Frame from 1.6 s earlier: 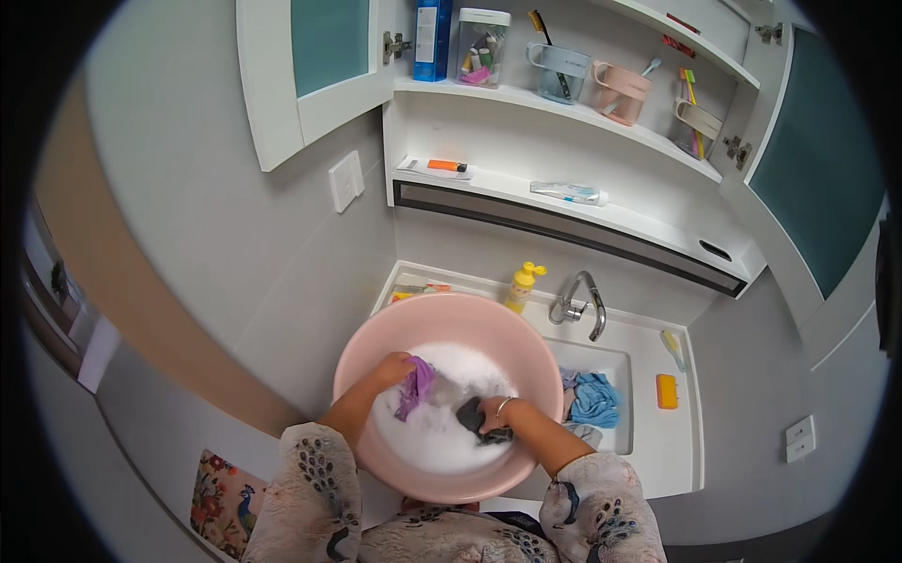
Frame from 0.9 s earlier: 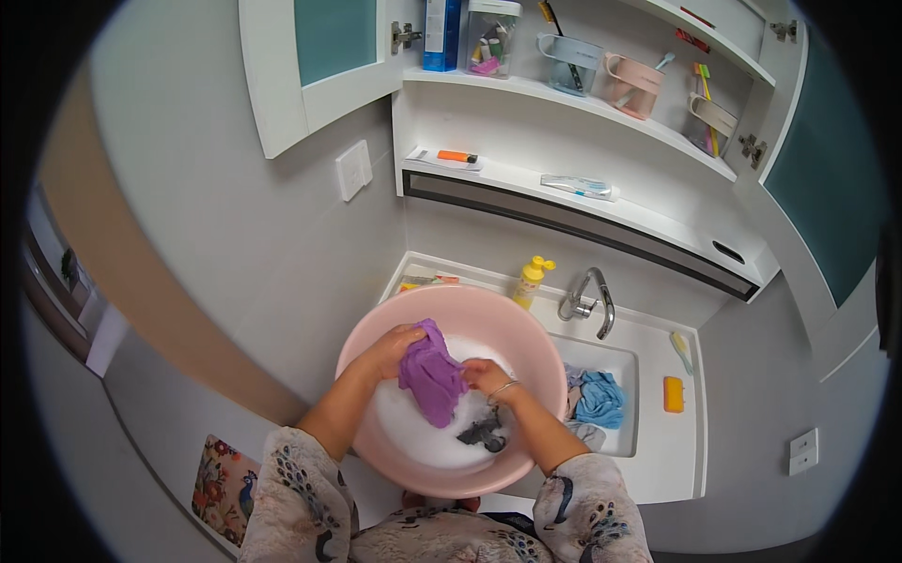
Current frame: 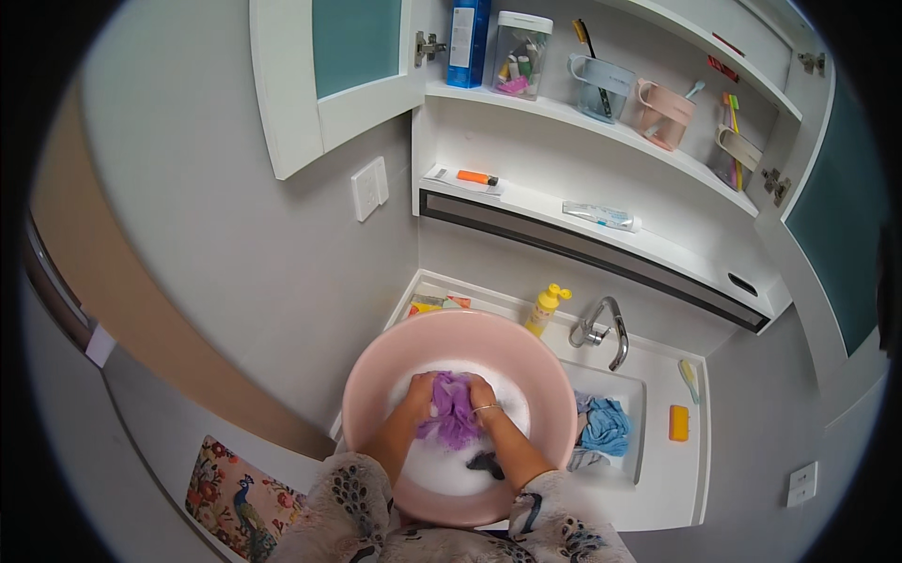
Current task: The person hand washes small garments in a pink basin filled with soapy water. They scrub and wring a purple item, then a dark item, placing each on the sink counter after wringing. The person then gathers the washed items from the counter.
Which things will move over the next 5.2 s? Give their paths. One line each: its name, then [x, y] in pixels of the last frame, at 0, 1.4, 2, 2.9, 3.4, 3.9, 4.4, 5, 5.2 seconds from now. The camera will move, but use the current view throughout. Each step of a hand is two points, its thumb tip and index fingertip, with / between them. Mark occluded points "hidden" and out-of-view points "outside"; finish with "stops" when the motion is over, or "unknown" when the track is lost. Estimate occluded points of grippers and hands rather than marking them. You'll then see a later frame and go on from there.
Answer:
purple garment: [451, 407] [440, 386] [457, 400] [446, 415] [461, 405] [452, 420] [466, 397] [458, 420] [455, 400]
left hand: [439, 374]/[443, 378] [433, 367]/[441, 374] [448, 377]/[454, 383] [451, 376]/[462, 383] [428, 385]/[427, 390] [443, 371]/[459, 379] [446, 364]/[451, 362] [463, 385]/[473, 393] [434, 362]/[441, 365]
right hand: [471, 381]/[466, 379] [438, 382]/[438, 381] [479, 366]/[482, 373] [446, 376]/[450, 386] [472, 386]/[475, 383] [448, 375]/[450, 385] [490, 362]/[488, 364] [460, 370]/[466, 383] [482, 360]/[480, 372]

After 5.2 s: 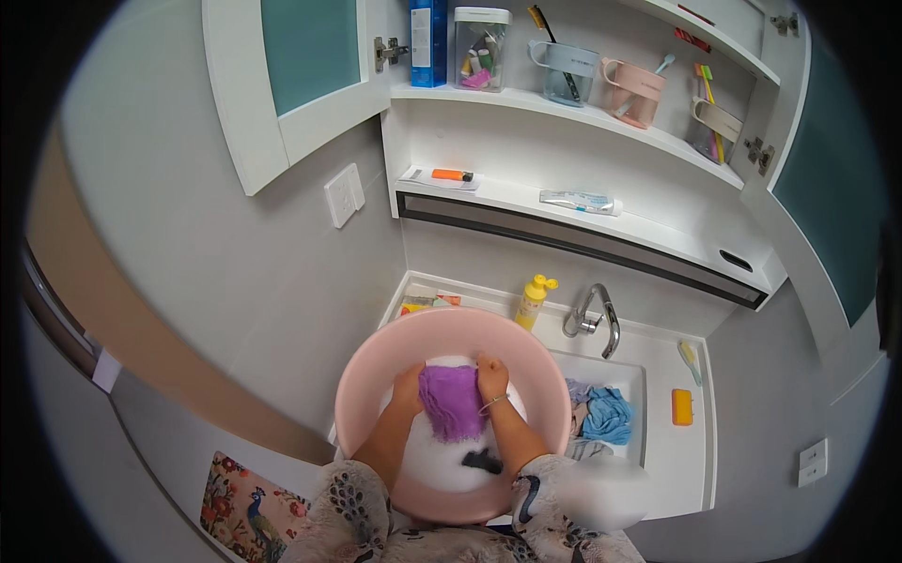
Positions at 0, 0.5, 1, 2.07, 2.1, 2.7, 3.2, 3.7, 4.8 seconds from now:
left hand: [428, 362]/[435, 365] [426, 375]/[434, 378] [447, 371]/[465, 381] [463, 380]/[475, 398] [469, 386]/[476, 402] [435, 347]/[445, 347] [420, 394]/[413, 391] [445, 371]/[460, 379] [448, 371]/[464, 378]
right hand: [477, 358]/[476, 370] [433, 384]/[431, 384] [447, 371]/[457, 383] [475, 364]/[479, 362] [477, 363]/[481, 361] [468, 412]/[461, 407] [466, 400]/[474, 397] [453, 371]/[453, 381] [457, 369]/[460, 374]

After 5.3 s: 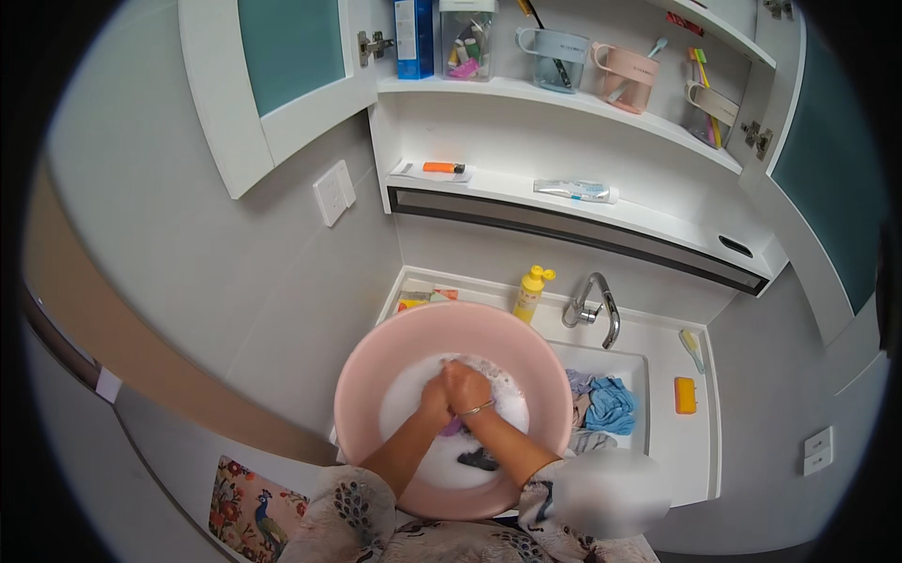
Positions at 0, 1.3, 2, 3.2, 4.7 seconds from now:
purple garment: [452, 421] [477, 394] [451, 388] [444, 398] [454, 411]
left hand: [449, 364]/[463, 370] [436, 369]/[453, 375] [422, 355]/[427, 359] [420, 375]/[426, 376] [445, 359]/[458, 365]
right hand: [446, 365]/[450, 374] [423, 385]/[430, 392] [465, 377]/[470, 378] [452, 364]/[453, 366] [444, 363]/[452, 369]

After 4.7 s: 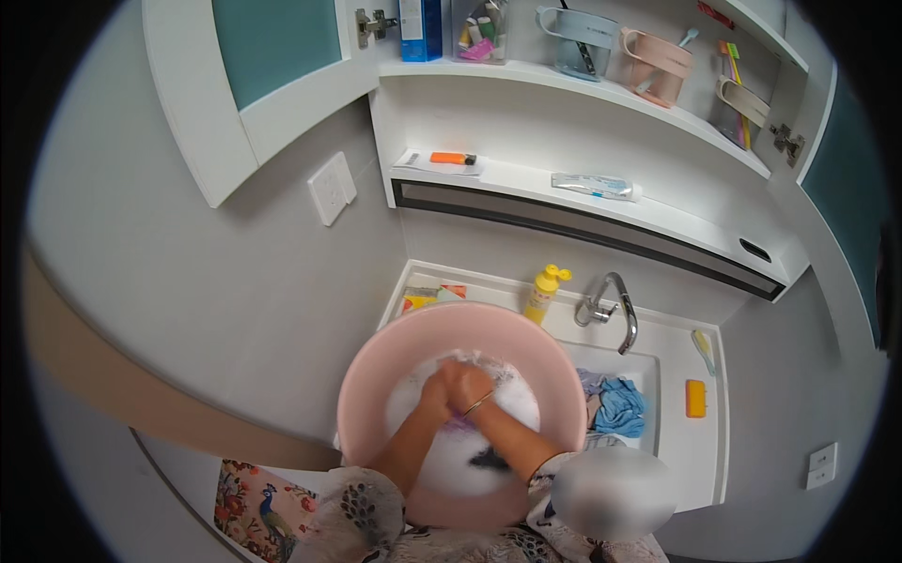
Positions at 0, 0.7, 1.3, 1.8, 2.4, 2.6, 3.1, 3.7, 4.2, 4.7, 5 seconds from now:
purple garment: [461, 417] [463, 406] [438, 395] [466, 395] [459, 413] [470, 416] [444, 393] [472, 406] [465, 385] [439, 397] [468, 411]
left hand: [451, 363]/[465, 367] [471, 390]/[469, 386] [382, 361]/[398, 359] [431, 373]/[436, 373] [465, 369]/[474, 371] [458, 367]/[471, 373] [420, 375]/[423, 378] [454, 364]/[467, 369] [432, 354]/[437, 358] [434, 380]/[438, 379] [456, 376]/[468, 380]
right hand: [451, 368]/[459, 373] [470, 346]/[467, 360] [494, 370]/[487, 373] [490, 369]/[506, 363] [449, 377]/[453, 382] [455, 370]/[461, 375] [467, 378]/[473, 375] [469, 360]/[475, 366] [482, 355]/[485, 361] [447, 384]/[444, 379] [459, 371]/[460, 376]

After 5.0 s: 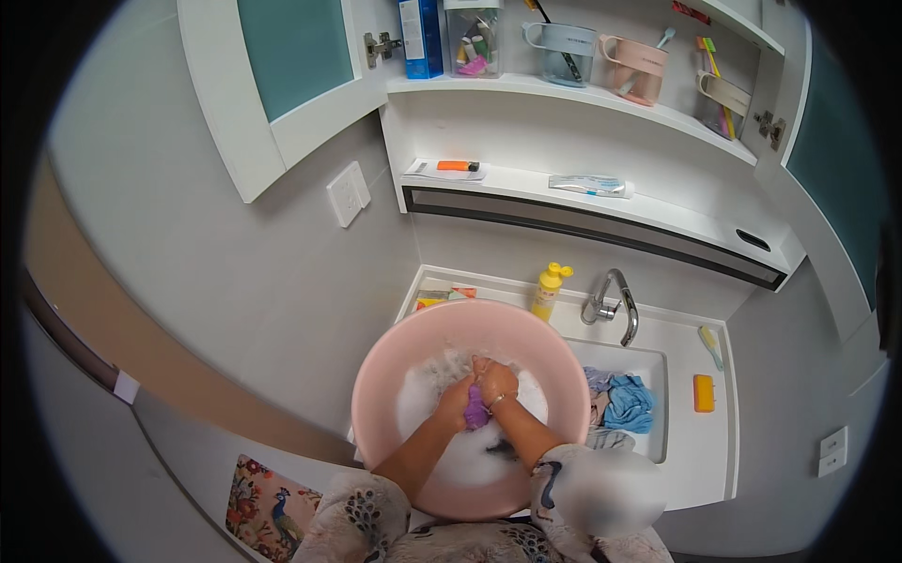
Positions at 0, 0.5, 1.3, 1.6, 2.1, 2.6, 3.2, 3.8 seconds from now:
purple garment: [475, 405] [460, 398] [471, 402] [459, 390] [473, 400] [462, 430] [472, 409] [453, 395]
left hand: [464, 373]/[475, 377] [433, 371]/[436, 372] [476, 389]/[476, 380] [460, 371]/[465, 373] [428, 356]/[436, 352] [442, 369]/[451, 370] [454, 361]/[464, 363] [444, 365]/[456, 370]
right hand: [466, 366]/[468, 372] [492, 370]/[488, 361] [468, 363]/[473, 362] [470, 402]/[474, 404] [484, 375]/[478, 372] [449, 378]/[443, 378] [479, 351]/[480, 357] [443, 382]/[445, 379]

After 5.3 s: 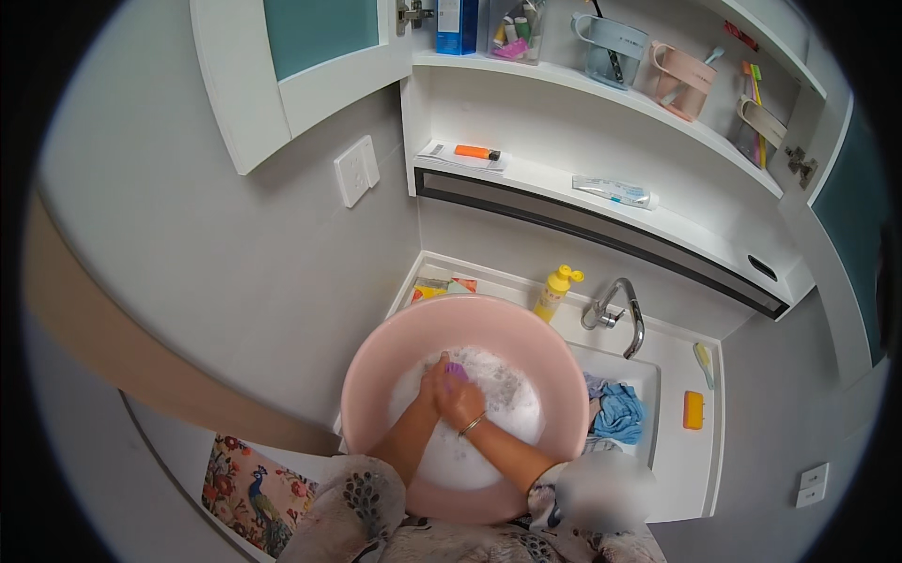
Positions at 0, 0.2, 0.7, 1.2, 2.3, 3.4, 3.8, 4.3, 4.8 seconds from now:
purple garment: [455, 376] [466, 395] [452, 388] [450, 381] [467, 397] [445, 413] [456, 394] [469, 406] [471, 391]
left hand: [442, 360]/[454, 366] [455, 361]/[465, 366] [441, 367]/[446, 369] [446, 357]/[456, 367] [456, 358]/[467, 366] [451, 362]/[460, 366] [432, 347]/[434, 346] [455, 407]/[460, 398] [448, 407]/[453, 392]
right hand: [441, 379]/[445, 381] [470, 356]/[472, 363] [455, 379]/[451, 371] [446, 379]/[453, 381] [463, 365]/[467, 373] [447, 379]/[452, 386] [487, 397]/[500, 399] [475, 401]/[470, 393] [500, 368]/[491, 363]

